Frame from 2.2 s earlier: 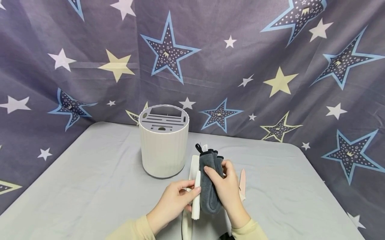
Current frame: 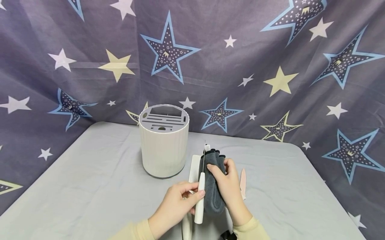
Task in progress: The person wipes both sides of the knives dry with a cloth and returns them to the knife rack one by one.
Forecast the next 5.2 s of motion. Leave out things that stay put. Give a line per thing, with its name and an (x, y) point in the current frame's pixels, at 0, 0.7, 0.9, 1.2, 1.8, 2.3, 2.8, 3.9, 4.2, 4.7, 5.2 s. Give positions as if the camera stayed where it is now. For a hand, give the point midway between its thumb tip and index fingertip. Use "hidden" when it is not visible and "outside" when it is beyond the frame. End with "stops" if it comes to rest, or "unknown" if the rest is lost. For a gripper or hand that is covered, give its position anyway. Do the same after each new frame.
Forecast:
steel-bladed knife with white handle: (202, 181) (200, 178) (199, 177) (198, 174) (196, 172) (194, 173) (190, 171) (190, 171) (190, 171) (193, 172) (197, 178)
folded dark gray cloth: (214, 181) (212, 181) (210, 184) (209, 186) (208, 189) (211, 187) (211, 186) (214, 184) (214, 183) (215, 179) (213, 177)
left hand: (200, 188) (197, 185) (196, 184) (195, 180) (193, 178) (192, 179) (190, 180) (187, 174) (186, 173) (189, 175) (193, 180)
right hand: (208, 164) (206, 165) (204, 167) (203, 169) (203, 171) (209, 170) (211, 169) (213, 167) (214, 167) (215, 163) (211, 161)

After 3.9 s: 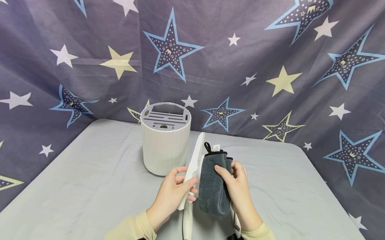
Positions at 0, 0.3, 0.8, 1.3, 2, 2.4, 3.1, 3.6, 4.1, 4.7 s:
steel-bladed knife with white handle: (192, 170) (191, 170) (194, 171) (199, 177) (199, 176) (198, 174) (197, 172) (196, 169) (198, 171) (199, 175)
folded dark gray cloth: (215, 183) (216, 182) (217, 179) (214, 176) (211, 180) (209, 186) (206, 192) (205, 196) (210, 193) (212, 187)
left hand: (189, 173) (188, 172) (191, 174) (195, 179) (195, 178) (195, 177) (194, 173) (192, 169) (195, 173) (195, 177)
right hand: (214, 166) (216, 166) (216, 163) (212, 161) (206, 164) (204, 168) (201, 174) (198, 176) (203, 173) (207, 168)

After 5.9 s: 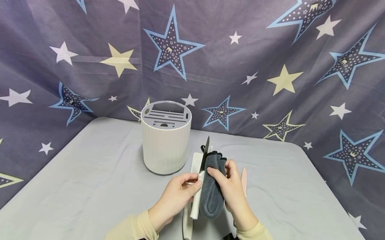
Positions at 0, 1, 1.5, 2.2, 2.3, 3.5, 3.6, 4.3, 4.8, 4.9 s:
steel-bladed knife with white handle: (201, 177) (198, 167) (192, 156) (171, 128) (165, 120) (131, 100) (132, 100) (149, 106) (157, 116) (157, 116)
folded dark gray cloth: (213, 185) (207, 190) (207, 189) (215, 187) (216, 187) (230, 183) (231, 183) (236, 181) (240, 182) (240, 182)
left hand: (198, 180) (194, 169) (186, 160) (159, 130) (151, 120) (126, 99) (126, 98) (142, 100) (151, 107) (151, 108)
right hand: (209, 168) (204, 171) (205, 171) (215, 169) (216, 169) (232, 165) (233, 164) (238, 164) (242, 164) (242, 164)

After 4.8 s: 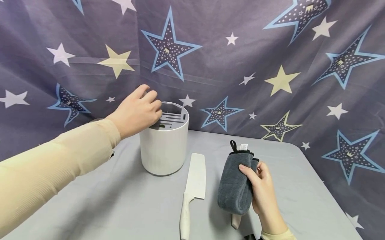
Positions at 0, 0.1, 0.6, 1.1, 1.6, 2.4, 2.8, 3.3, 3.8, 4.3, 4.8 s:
folded dark gray cloth: (237, 182) (237, 182) (238, 180) (246, 177) (252, 176) (252, 179) (257, 178) (258, 177) stops
small pink-bladed knife: (236, 219) (236, 219) (236, 219) (236, 219) (236, 219) (236, 219) (236, 219) (238, 204) (236, 200) (233, 196) (225, 186)
left hand: (148, 108) (148, 109) (151, 117) (166, 132) (190, 162) (225, 206) (234, 208) (238, 212) (226, 209) (223, 201) (212, 191)
right hand: (239, 165) (239, 165) (239, 163) (247, 161) (255, 160) (254, 163) (259, 162) stops

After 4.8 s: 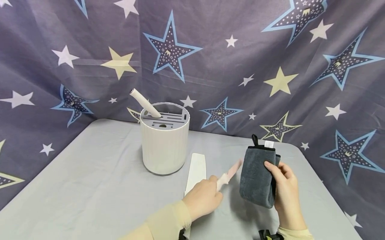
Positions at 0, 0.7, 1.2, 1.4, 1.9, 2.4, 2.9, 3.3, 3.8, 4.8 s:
folded dark gray cloth: (259, 176) (256, 175) (252, 175) (249, 174) (244, 165) (239, 164) (235, 167) (231, 169) (219, 163) (221, 157)
small pink-bladed knife: (224, 179) (214, 175) (212, 177) (211, 179) (213, 177) (212, 174) (216, 171) (213, 169) (206, 169) (206, 171)
left hand: (212, 190) (201, 184) (197, 188) (197, 191) (199, 190) (199, 187) (204, 183) (203, 182) (202, 175) (201, 180)
right hand: (261, 161) (255, 162) (248, 163) (244, 162) (239, 157) (235, 159) (230, 161) (225, 166) (214, 166) (222, 164)

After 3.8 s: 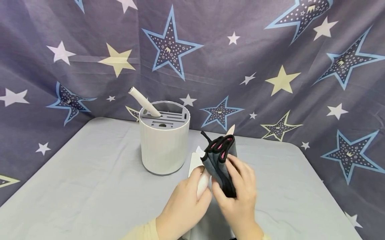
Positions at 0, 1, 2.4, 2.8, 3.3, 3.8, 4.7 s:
folded dark gray cloth: (221, 164) (222, 158) (224, 149) (217, 153) (214, 160) (216, 156) (241, 146)
left hand: (203, 176) (202, 182) (199, 189) (198, 185) (198, 185) (199, 186) (201, 189)
right hand: (216, 168) (224, 165) (226, 157) (219, 161) (212, 167) (217, 163) (240, 148)

